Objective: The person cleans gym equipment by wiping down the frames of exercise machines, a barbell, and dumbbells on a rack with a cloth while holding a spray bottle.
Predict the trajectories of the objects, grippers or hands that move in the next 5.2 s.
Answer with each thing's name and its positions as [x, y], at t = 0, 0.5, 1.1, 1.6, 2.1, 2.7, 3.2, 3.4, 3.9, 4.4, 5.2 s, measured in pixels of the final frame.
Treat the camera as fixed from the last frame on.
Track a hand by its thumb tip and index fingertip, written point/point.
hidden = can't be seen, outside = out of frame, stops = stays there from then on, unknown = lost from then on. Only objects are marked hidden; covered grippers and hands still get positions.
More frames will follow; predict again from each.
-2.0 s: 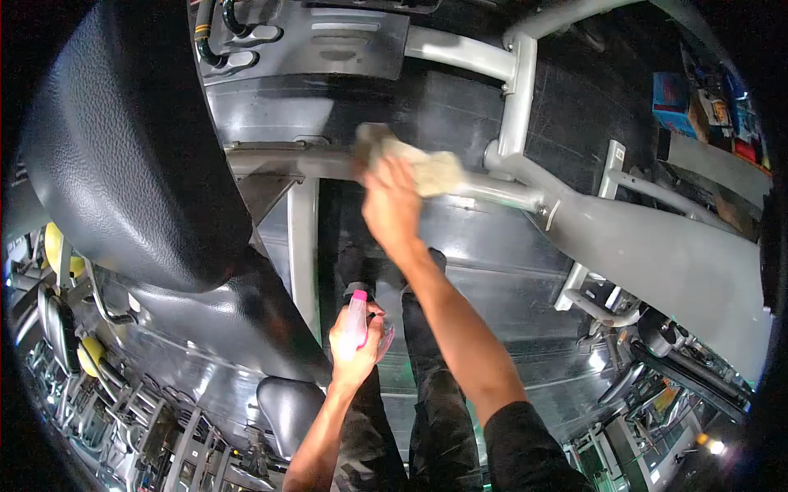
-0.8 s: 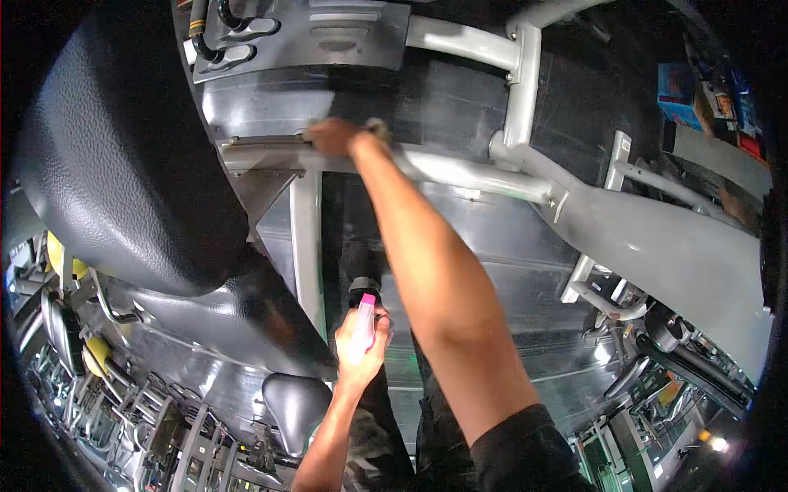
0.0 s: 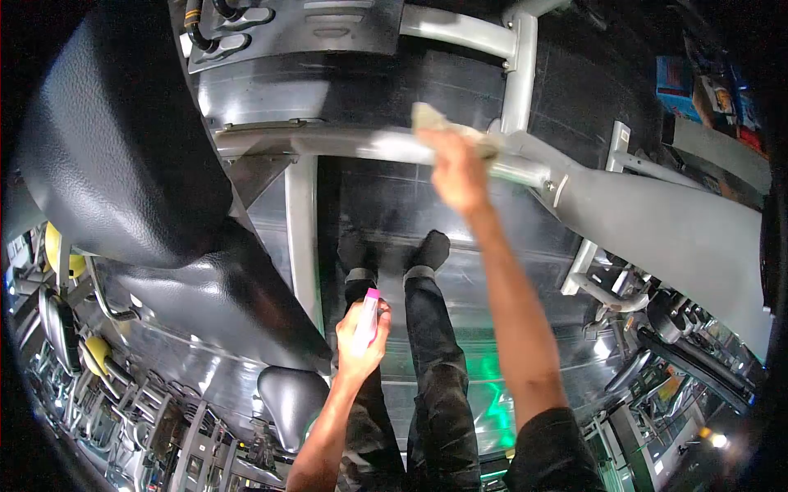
beige cleaning cloth: [448, 130] [520, 193] [327, 169] [434, 173] [397, 149] [417, 172] [464, 183] [507, 209] [333, 117] [444, 139] [388, 132]
clear spray bottle with pink nozzle: [371, 317] [354, 318] [334, 335] [332, 348] [335, 349] [338, 347] [356, 351] [354, 348] [358, 346] [377, 350] [388, 377]
left hand: [385, 313]/[382, 307] [370, 312]/[367, 306] [348, 335]/[346, 324] [344, 349]/[344, 337] [348, 346]/[347, 336] [348, 346]/[348, 333] [365, 346]/[367, 335] [364, 343]/[366, 334] [368, 343]/[369, 332] [386, 342]/[389, 335] [395, 367]/[397, 361]
right hand: [436, 156]/[423, 136] [536, 189]/[523, 179] [358, 154]/[347, 145] [446, 157]/[451, 152] [416, 163]/[418, 155] [439, 164]/[430, 153] [496, 181]/[488, 169] [521, 213]/[525, 194] [347, 167]/[323, 141] [477, 174]/[453, 150] [422, 168]/[390, 149]

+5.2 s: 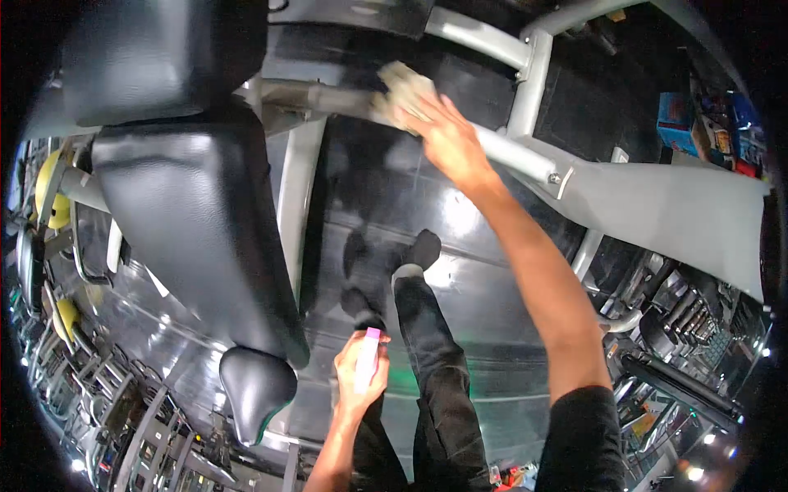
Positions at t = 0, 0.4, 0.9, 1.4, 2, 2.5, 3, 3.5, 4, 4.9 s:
beige cleaning cloth: [404, 96] [529, 193] [594, 471] hidden hidden hidden hidden hidden hidden hidden
clear spray bottle with pink nozzle: [368, 359] [355, 422] outside hidden hidden hidden hidden hidden hidden hidden
left hand: [377, 348]/[381, 340] [365, 413]/[364, 410] outside unknown
right hand: [431, 136]/[403, 113] [538, 220]/[521, 191] [606, 489]/[624, 455] unknown

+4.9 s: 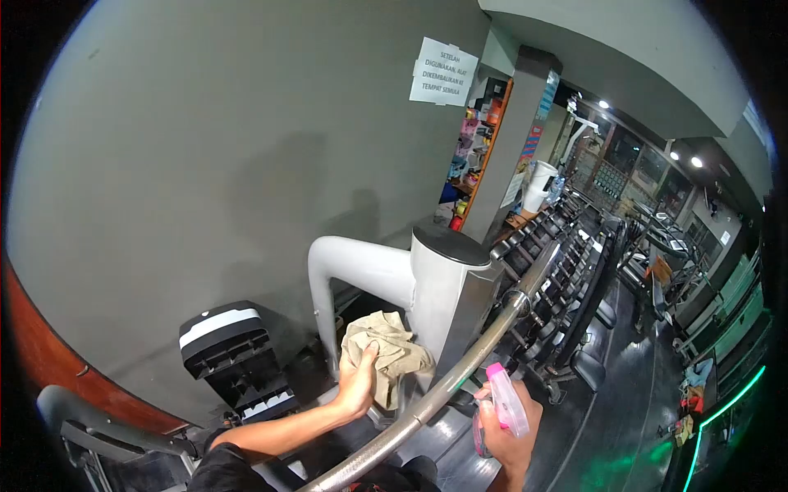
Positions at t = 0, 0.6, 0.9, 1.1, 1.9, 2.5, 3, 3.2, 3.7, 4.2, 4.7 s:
beige cleaning cloth: [385, 351] [405, 339] [444, 303] [432, 356] [444, 334] [442, 344] [421, 335] [422, 288] [440, 276] [404, 242] [477, 259]
clear spray bottle with pink nozzle: [501, 410] [492, 388] [496, 394] [496, 398] [494, 411] [494, 416] [499, 425] [494, 424] [492, 420] [488, 423] [485, 422]
left hand: [376, 345]/[373, 329] [404, 338]/[378, 319] [447, 327]/[459, 306] [429, 371]/[444, 357] [438, 351]/[450, 333] [432, 355]/[448, 342] [421, 347]/[426, 326] [421, 309]/[426, 281] [436, 305]/[448, 277] [398, 220]/[426, 207] [442, 252]/[479, 245]
right hand: [480, 404]/[488, 388] [472, 378]/[476, 368] [479, 382]/[481, 374] [479, 384]/[481, 377] [477, 398]/[480, 390] [477, 404]/[481, 394] [480, 413]/[487, 400] [478, 413]/[483, 400] [476, 409]/[480, 398] [470, 412]/[473, 401] [467, 410]/[472, 399]

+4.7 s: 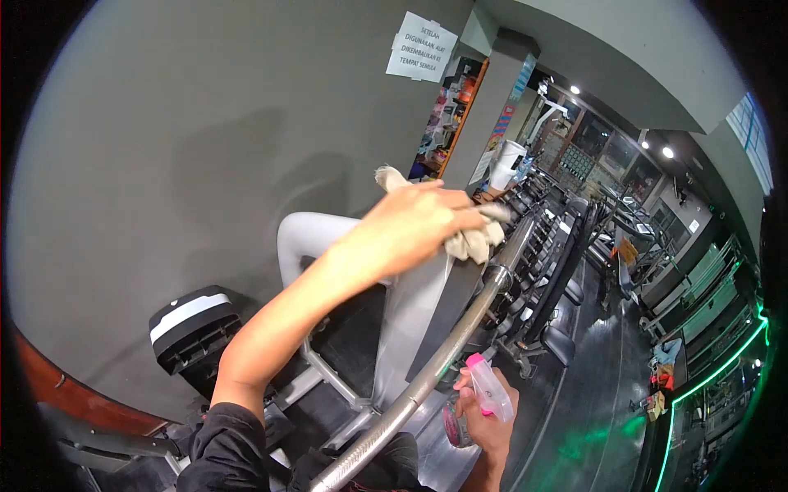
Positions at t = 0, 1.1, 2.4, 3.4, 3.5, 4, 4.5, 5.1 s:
beige cleaning cloth: [468, 234] [377, 323] [394, 339] [375, 362] [361, 371] [400, 238] [374, 333] [335, 282]
clear spray bottle with pink nozzle: [480, 399] [485, 401] [478, 405] [478, 418] [480, 422] [475, 422] [471, 412] [493, 351]
left hand: [431, 227]/[470, 220] [383, 340]/[377, 318] [394, 360]/[408, 338] [363, 377]/[382, 366] [349, 365]/[362, 352] [401, 283]/[411, 238] [371, 344]/[369, 322] [326, 274]/[314, 260]
right hand: [461, 388]/[464, 377] [467, 394]/[471, 378] [462, 395]/[464, 382] [469, 406]/[469, 394] [472, 411]/[472, 397] [475, 412]/[470, 396] [463, 404]/[463, 388] [467, 336]/[469, 334]

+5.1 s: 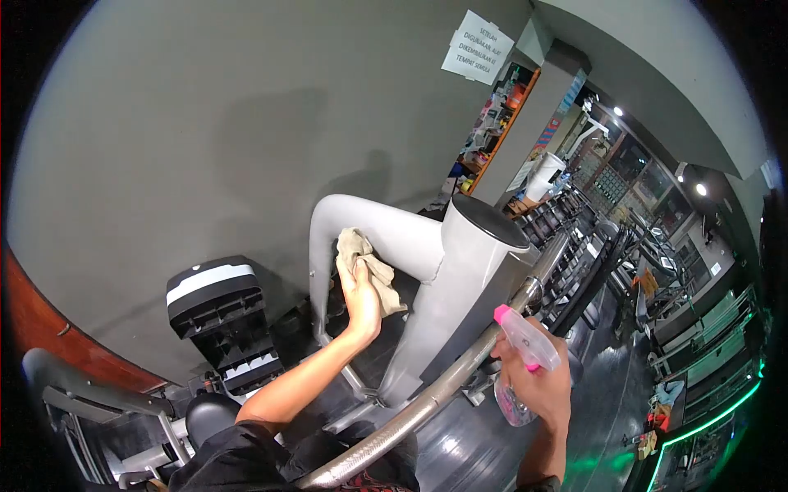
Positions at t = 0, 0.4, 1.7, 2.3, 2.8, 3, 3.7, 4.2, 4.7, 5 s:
beige cleaning cloth: [369, 271] [378, 270] [367, 207] [323, 199] [408, 274] [340, 237] [408, 299] [445, 212] [420, 216] [350, 191]
clear spray bottle with pink nozzle: [523, 363] [500, 327] [488, 359] [494, 358] [493, 358] [493, 358] stops
left hand: [362, 261]/[350, 245] [362, 259]/[359, 246] [376, 230]/[378, 204] [325, 204]/[326, 190] [399, 293]/[420, 277] [348, 254]/[347, 233] [407, 314]/[401, 291] [441, 256]/[462, 213] [402, 238]/[417, 220] [338, 213]/[350, 193]
right hand: [501, 345]/[502, 343] [474, 311]/[480, 309] [473, 342]/[478, 334] [483, 340]/[479, 331] [478, 338]/[480, 333] [481, 337]/[483, 333] [486, 341]/[485, 329] [493, 345]/[493, 331] stops

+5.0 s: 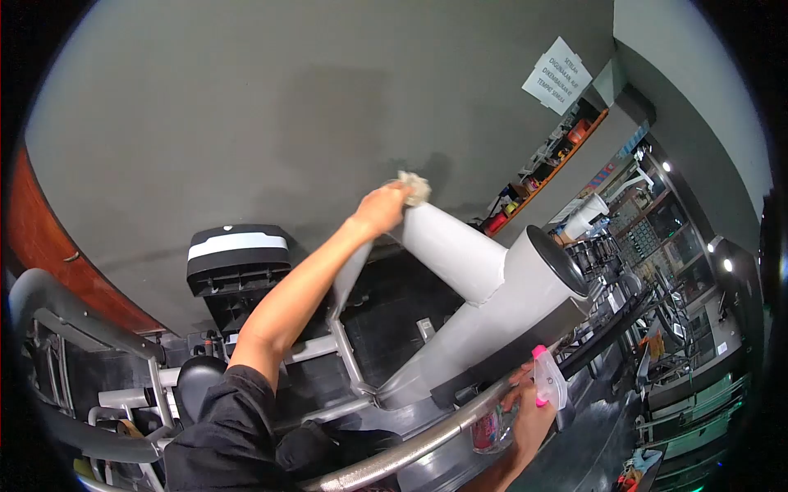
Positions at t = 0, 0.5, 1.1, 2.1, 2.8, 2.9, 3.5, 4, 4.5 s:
beige cleaning cloth: [411, 189] [427, 206] [361, 236] [460, 245] [568, 240] [567, 245] [558, 235] [560, 286] [537, 356]
clear spray bottle with pink nozzle: [524, 399] [523, 398] [524, 401] [524, 409] [528, 414] [527, 414] [526, 429] [525, 428] [538, 436]
left hand: [394, 209]/[411, 191] [417, 235]/[439, 215] [365, 230]/[358, 220] [462, 262]/[465, 234] [529, 256]/[560, 237] [531, 262]/[564, 245] [531, 244]/[561, 232] [529, 348]/[568, 341] [508, 355]/[536, 363]
right hand: [525, 382]/[529, 364] [524, 381]/[526, 369] [527, 382]/[527, 373] [531, 392]/[534, 380] [541, 397]/[546, 385] [540, 397]/[544, 385] [540, 413]/[547, 400] [536, 410]/[543, 400] [551, 419]/[555, 410]

